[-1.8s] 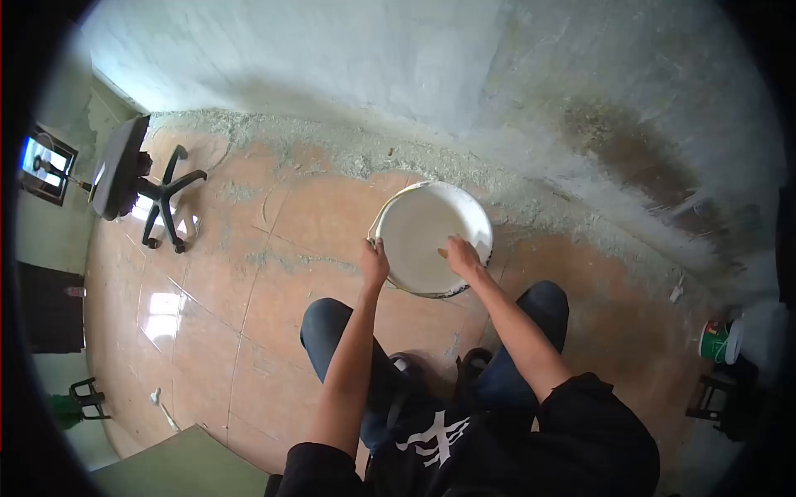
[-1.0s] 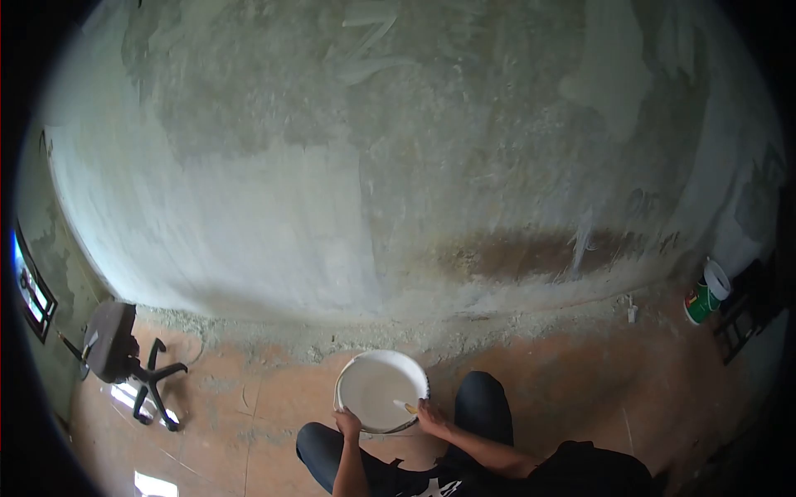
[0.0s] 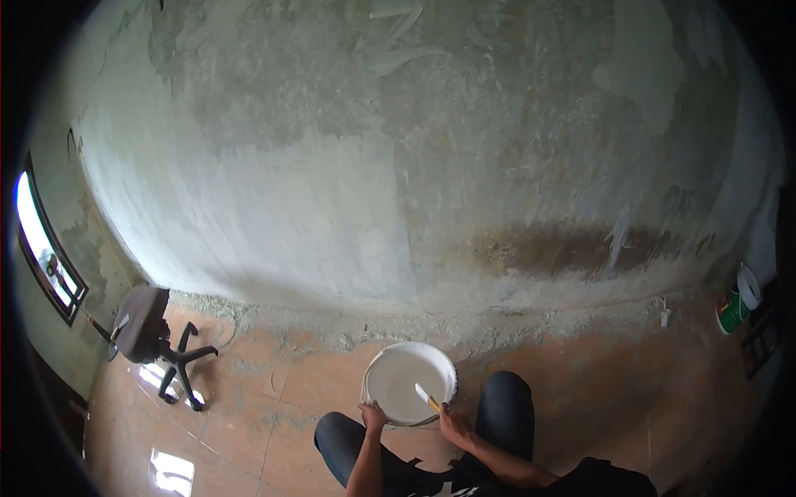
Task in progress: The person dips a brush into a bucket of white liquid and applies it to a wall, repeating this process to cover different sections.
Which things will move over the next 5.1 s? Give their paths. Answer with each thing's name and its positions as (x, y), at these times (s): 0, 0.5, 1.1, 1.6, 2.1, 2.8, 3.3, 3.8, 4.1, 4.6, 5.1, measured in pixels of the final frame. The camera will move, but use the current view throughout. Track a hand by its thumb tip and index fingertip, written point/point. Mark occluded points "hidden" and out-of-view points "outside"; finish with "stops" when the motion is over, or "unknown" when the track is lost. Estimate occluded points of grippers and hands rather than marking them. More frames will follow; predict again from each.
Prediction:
white paint bucket: (410, 384) (410, 384) (411, 384) (383, 390) (327, 378) (303, 355) (285, 348) (263, 345) (260, 341) (257, 340) (262, 343)
paintbrush with yellow and orange handle: (433, 403) (433, 404) (431, 407) (399, 412) (320, 404) (296, 379) (285, 368) (261, 364) (249, 359) (260, 355) (250, 359)
left hand: (376, 401)/(366, 404) (375, 400)/(366, 404) (373, 401)/(367, 407) (343, 404)/(340, 416) (289, 377)/(284, 384) (277, 351)/(274, 355) (256, 352)/(252, 357) (237, 349)/(235, 356) (238, 337)/(237, 341) (242, 330)/(243, 335) (243, 325)/(245, 327)
right hand: (443, 417)/(445, 410) (442, 415)/(443, 407) (442, 415)/(443, 408) (411, 424)/(412, 419) (331, 413)/(333, 408) (299, 385)/(306, 384) (289, 374)/(294, 372) (265, 369)/(271, 367) (251, 367)/(257, 367) (260, 362)/(267, 360) (248, 363)/(259, 358)

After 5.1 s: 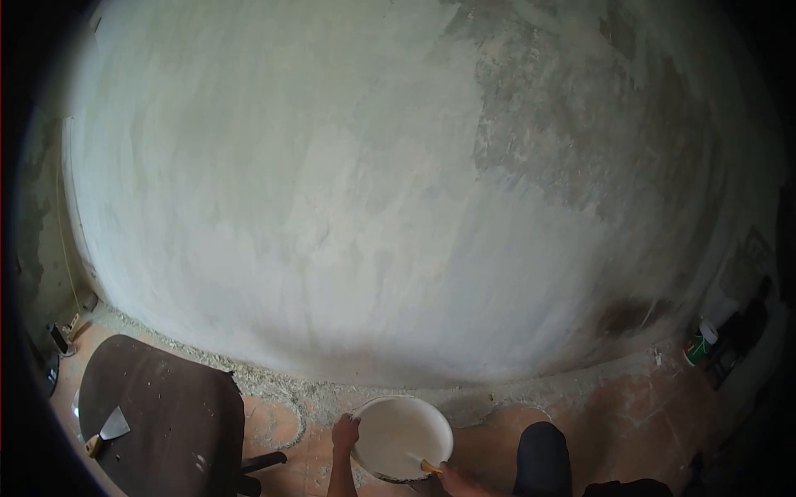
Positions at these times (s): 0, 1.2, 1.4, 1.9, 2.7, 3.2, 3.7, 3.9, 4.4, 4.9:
paintbrush with yellow and orange handle: (428, 466) (428, 464) (427, 462) (427, 460) (431, 453) stops
left hand: (359, 419)/(350, 419) (354, 427)/(345, 428) (354, 428)/(341, 429) (355, 429)/(339, 430) (340, 438)/(343, 422) (351, 435)/(335, 436) stops
right hand: (438, 472)/(440, 459) (442, 476)/(430, 465) (441, 476)/(434, 462) (439, 472)/(430, 459) (443, 468)/(439, 457) (440, 469)/(445, 466) (447, 465)/(453, 466) (447, 464)/(453, 467) (445, 465)/(452, 468) (449, 456)/(451, 471)

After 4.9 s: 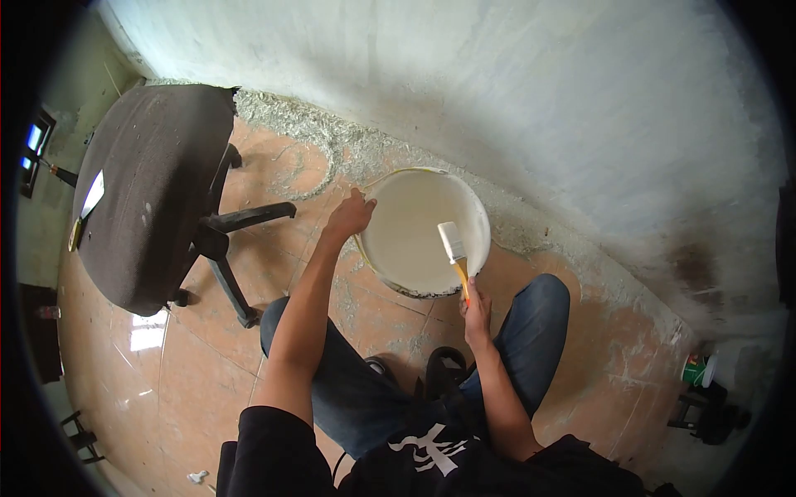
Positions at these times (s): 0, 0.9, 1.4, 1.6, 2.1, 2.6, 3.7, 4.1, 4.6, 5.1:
paintbrush with yellow and orange handle: (460, 266) (460, 256) (470, 215) (477, 209) (474, 198) (475, 200) (476, 202) (484, 193) (465, 198) (475, 216)
left hand: (373, 201)/(356, 197) (375, 201)/(358, 193) (372, 200)/(353, 192) (371, 199)/(345, 190) (369, 203)/(345, 206) (367, 207)/(348, 201) (358, 212)/(339, 212) (398, 175)/(377, 168) (384, 182)/(363, 176) (417, 183)/(399, 173)
right hand: (472, 277)/(463, 298) (474, 278)/(484, 275) (477, 209)/(484, 208) (473, 196)/(480, 196) (474, 181)/(475, 183) (477, 175)/(480, 186) (484, 181)/(488, 193) (512, 169)/(500, 187) (494, 165)/(479, 185) (500, 202)/(497, 209)

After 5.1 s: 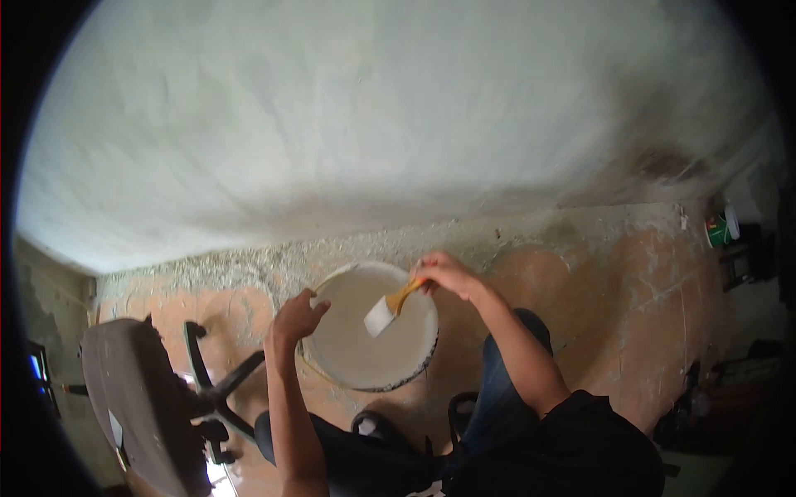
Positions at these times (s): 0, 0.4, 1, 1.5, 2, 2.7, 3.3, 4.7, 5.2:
paintbrush with yellow and orange handle: (397, 299) (403, 329) (411, 330) (421, 279) (426, 260) outside hidden (398, 73) (395, 173)
left hand: (328, 303)/(313, 297) (335, 302)/(318, 293) (346, 299)/(328, 289) (339, 275)/(327, 269) (341, 279)/(327, 271) (332, 296)/(318, 288) (339, 292)/(324, 282) (333, 296)/(317, 290) (348, 294)/(329, 285)
right hand: (413, 272)/(415, 279) (415, 314)/(417, 315) (429, 323)/(424, 321) (455, 272)/(444, 266) (472, 203)/(449, 220) outside unknown

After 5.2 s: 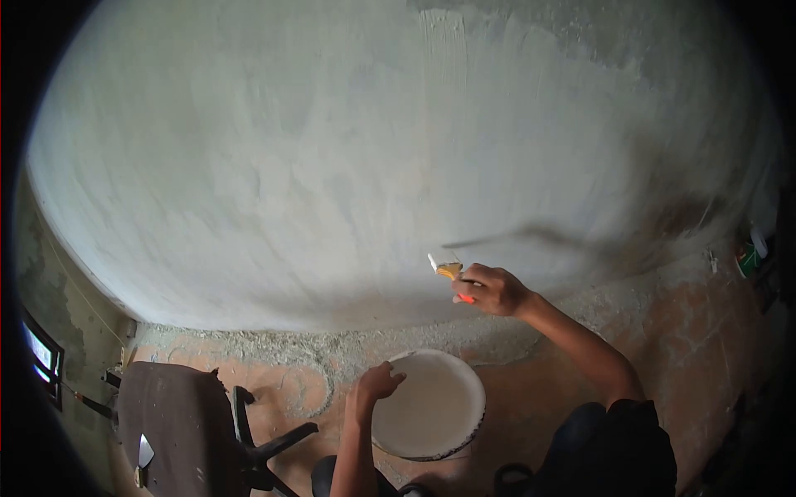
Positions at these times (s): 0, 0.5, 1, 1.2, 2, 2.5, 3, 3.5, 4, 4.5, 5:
paintbrush with yellow and orange handle: (451, 272) (518, 47) (507, 27) (548, 38) (525, 33) (475, 170) (456, 136) (518, 61) (586, 58) (605, 82) (617, 230)
left hand: (406, 374)/(388, 367) (415, 369)/(399, 362) (413, 371)/(398, 363) (414, 372)/(399, 364) (427, 370)/(410, 362) (426, 368)/(410, 360) (427, 369)/(411, 362) (430, 370)/(414, 361) (432, 372)/(417, 362) (432, 382)/(415, 371) (413, 459)/(397, 438)
right hand: (454, 299)/(456, 291) (591, 47)/(575, 48) (559, 24)/(549, 26) (602, 42)/(590, 42) (520, 77)/(542, 58) (480, 213)/(485, 206) (463, 182)/(474, 180) (526, 106)/(527, 94) (589, 100)/(596, 84) (610, 112)/(618, 103) (618, 249)/(625, 241)

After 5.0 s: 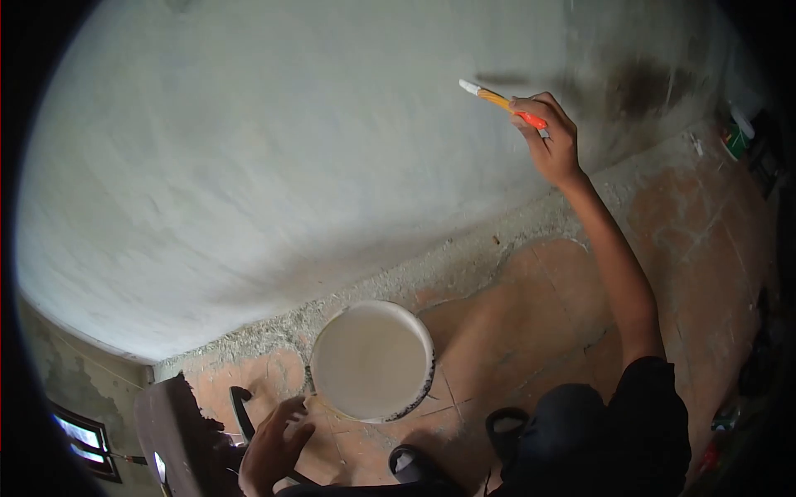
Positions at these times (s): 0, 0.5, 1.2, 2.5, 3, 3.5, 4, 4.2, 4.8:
white paint bucket: (372, 362) (372, 362) (372, 362) (372, 362) (372, 362) (372, 362) (372, 362) (372, 362) (360, 380)
paintbrush with yellow and orange handle: (498, 101) (490, 229) (472, 241) (457, 234) (480, 218) (465, 236) (469, 269) (475, 255) (201, 193)
left hand: (312, 424)/(301, 403) (280, 488)/(275, 477) (283, 483)/(279, 477) (290, 481)/(290, 477) (289, 486)/(291, 482) (279, 468)/(283, 461) (314, 418)/(320, 415) (306, 399)/(320, 395) (313, 407)/(328, 408)
right hand: (512, 125)/(515, 111) (492, 243)/(497, 240) (481, 241)/(485, 244) (454, 256)/(458, 252) (494, 227)/(497, 224) (475, 249)/(480, 245) (483, 269)/(485, 267) (492, 258)/(495, 253) (231, 206)/(210, 201)

